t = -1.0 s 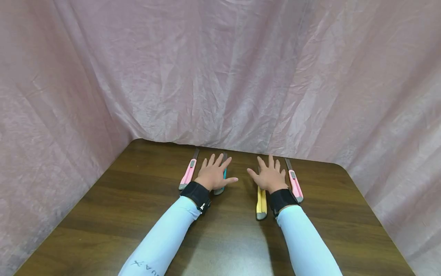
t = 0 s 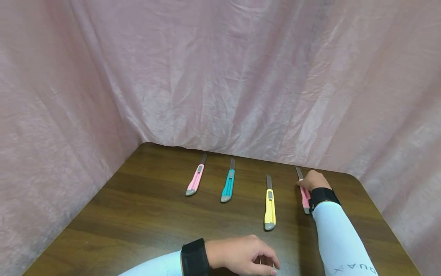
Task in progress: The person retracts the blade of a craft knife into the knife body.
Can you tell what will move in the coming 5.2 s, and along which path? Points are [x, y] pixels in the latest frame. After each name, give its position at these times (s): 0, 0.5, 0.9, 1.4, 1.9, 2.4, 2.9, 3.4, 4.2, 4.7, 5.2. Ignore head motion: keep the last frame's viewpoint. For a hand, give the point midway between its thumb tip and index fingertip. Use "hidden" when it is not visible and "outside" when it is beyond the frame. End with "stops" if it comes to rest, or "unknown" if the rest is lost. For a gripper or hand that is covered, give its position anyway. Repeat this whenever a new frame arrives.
pink craft knife: [305, 195] [301, 191] [282, 193] [258, 199] stops
left hand: [273, 269] [272, 258] [263, 229] [255, 215] stops
right hand: [299, 186] [297, 184] [278, 177] [254, 180] stops

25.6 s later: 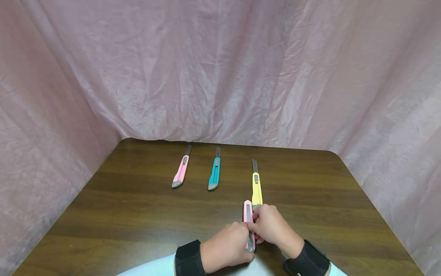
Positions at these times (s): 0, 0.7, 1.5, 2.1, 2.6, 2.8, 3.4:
yellow craft knife: [256, 187] [256, 187] [256, 188] [258, 188] [265, 183] [262, 177] [246, 174]
left hand: [246, 250] [247, 252] [246, 244] [235, 226] [228, 215] [229, 211] [240, 195]
right hand: [246, 227] [246, 227] [257, 181] [255, 181] [258, 175] [254, 167] [242, 160]

